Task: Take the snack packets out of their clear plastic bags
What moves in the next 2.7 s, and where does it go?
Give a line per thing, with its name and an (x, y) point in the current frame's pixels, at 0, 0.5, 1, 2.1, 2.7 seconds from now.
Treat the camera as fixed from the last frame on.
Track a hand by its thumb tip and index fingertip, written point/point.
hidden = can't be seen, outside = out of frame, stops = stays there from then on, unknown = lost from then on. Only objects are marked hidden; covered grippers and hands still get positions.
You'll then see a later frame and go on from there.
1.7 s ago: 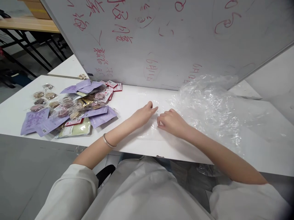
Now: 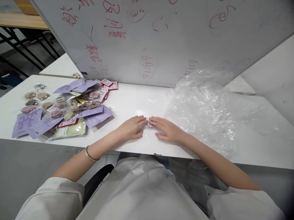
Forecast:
small clear plastic sheet: (148, 121) (148, 119) (148, 116) (149, 117) (153, 114)
small pink snack packet: (148, 123) (147, 120) (147, 118) (149, 118) (153, 114)
left hand: (144, 133)/(149, 125) (140, 117)/(144, 111) (141, 119)/(141, 114) (145, 123)/(147, 118) (146, 119)/(148, 114)
right hand: (155, 132)/(148, 123) (159, 119)/(155, 107) (153, 116)/(156, 117) (153, 123)/(150, 117) (160, 118)/(157, 111)

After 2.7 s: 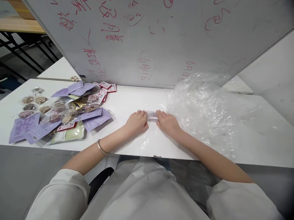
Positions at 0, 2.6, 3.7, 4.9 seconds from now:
large clear plastic sheet: hidden (180, 112) (168, 109) (134, 124)
pair of purple snack packets: (96, 118) (96, 118) hidden (96, 111)
left hand: (145, 121)/(147, 116) (167, 110)/(165, 112) (114, 83)/(135, 92) (96, 113)/(97, 111)
right hand: (160, 120)/(156, 112) (226, 76)/(229, 75) (206, 36)/(187, 44) (138, 138)/(136, 118)

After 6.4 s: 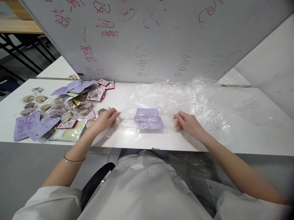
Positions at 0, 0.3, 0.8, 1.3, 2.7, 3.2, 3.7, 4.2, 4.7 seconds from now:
large clear plastic sheet: (148, 113) (150, 111) (150, 108) (147, 116) (144, 105) (144, 100) (159, 94) (165, 96) (257, 80)
pair of purple snack packets: (149, 119) (149, 119) (149, 108) (144, 119) (142, 101) (148, 99) (160, 94) (166, 96) (257, 80)
left hand: (120, 113)/(119, 118) (126, 119)/(131, 110) (128, 113)/(135, 110) (122, 113)/(125, 108) (137, 106)/(143, 95) (147, 106)/(156, 94) (139, 97)/(142, 81) (160, 100)/(162, 95) (149, 103)/(148, 100)
right hand: (175, 114)/(175, 121) (176, 118)/(175, 112) (172, 111)/(166, 110) (167, 107)/(169, 105) (165, 123)/(159, 123) (159, 107)/(153, 89) (167, 93)/(164, 93) (173, 96)/(166, 96) (264, 75)/(256, 72)

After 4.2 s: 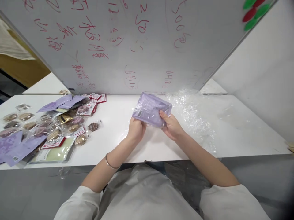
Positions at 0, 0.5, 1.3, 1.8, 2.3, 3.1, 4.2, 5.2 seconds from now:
large clear plastic sheet: (152, 110) (228, 91) (214, 88) stops
pair of purple snack packets: (152, 110) (228, 91) (214, 88) stops
clear plastic sheet: hidden (150, 126) (154, 126) (140, 137) (125, 141) (129, 143) (137, 135) (141, 127)
dark brown round snack packet: (94, 126) (94, 126) (94, 126) (94, 126) (94, 126) (93, 125) (130, 135) (130, 135)
tan round snack packet: (81, 139) (81, 139) (81, 139) (81, 139) hidden hidden (140, 129) (133, 111)
crumpled heap of clear plastic: (191, 117) (191, 117) (199, 113) (212, 111) (209, 111) (202, 116) stops
left hand: (148, 114)/(150, 109) (139, 116)/(139, 112) (151, 148)/(146, 126) (136, 156)/(131, 136) (103, 138)/(100, 130) (108, 151)/(113, 136) (155, 161)/(156, 142) (143, 157)/(151, 157)
right hand: (159, 110)/(154, 109) (233, 87)/(227, 85) (166, 117)/(163, 111) (185, 107)/(182, 102) (182, 108)/(185, 99) (97, 124)/(95, 125) (182, 133)/(186, 126) (158, 132)/(157, 125)

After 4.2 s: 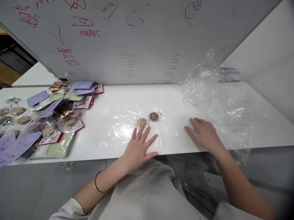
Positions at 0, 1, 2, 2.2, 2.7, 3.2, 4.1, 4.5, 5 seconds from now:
clear plastic sheet: (138, 128) (142, 121) (134, 124) (136, 126) (142, 124) (140, 125) (141, 119) (143, 121) (143, 122)
dark brown round snack packet: (154, 116) (154, 116) (154, 116) (154, 116) (154, 116) (134, 129) (137, 122) stops
tan round snack packet: (142, 122) (133, 103) (149, 125) (153, 130) (153, 128) (152, 131) (150, 120) stops
left hand: (158, 155)/(158, 135) (145, 151)/(153, 151) (127, 148)/(132, 143) (125, 148)/(129, 148) (121, 127)/(119, 137) (124, 143)/(133, 127) (126, 137)/(131, 124) (121, 118)/(123, 117) (126, 126)/(131, 118)
right hand: (186, 126)/(190, 118) (161, 125)/(159, 117) (150, 119)/(144, 117) (158, 134)/(147, 127) (168, 125)/(171, 134) (166, 144)/(156, 128) (161, 133)/(154, 120) (162, 116)/(162, 118) (159, 122)/(154, 118)

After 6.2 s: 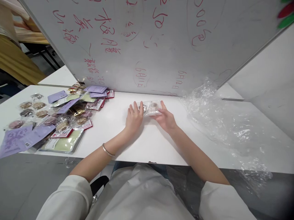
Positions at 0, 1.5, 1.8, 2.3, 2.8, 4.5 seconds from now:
crumpled heap of clear plastic: (220, 119) (220, 119) (211, 113) (182, 124) (167, 131) (163, 126)
thin clear plastic sheet: hidden hidden hidden hidden (231, 111) (245, 115)
left hand: (138, 113)/(142, 102) (164, 120)/(166, 112) (168, 117)/(165, 110) (149, 100)/(151, 100) (134, 102)/(132, 101) (98, 87)/(95, 89)
right hand: (156, 108)/(158, 99) (217, 90)/(219, 93) (194, 100)/(199, 97) (179, 107)/(180, 106) (203, 95)/(217, 81) (176, 86)/(169, 90)

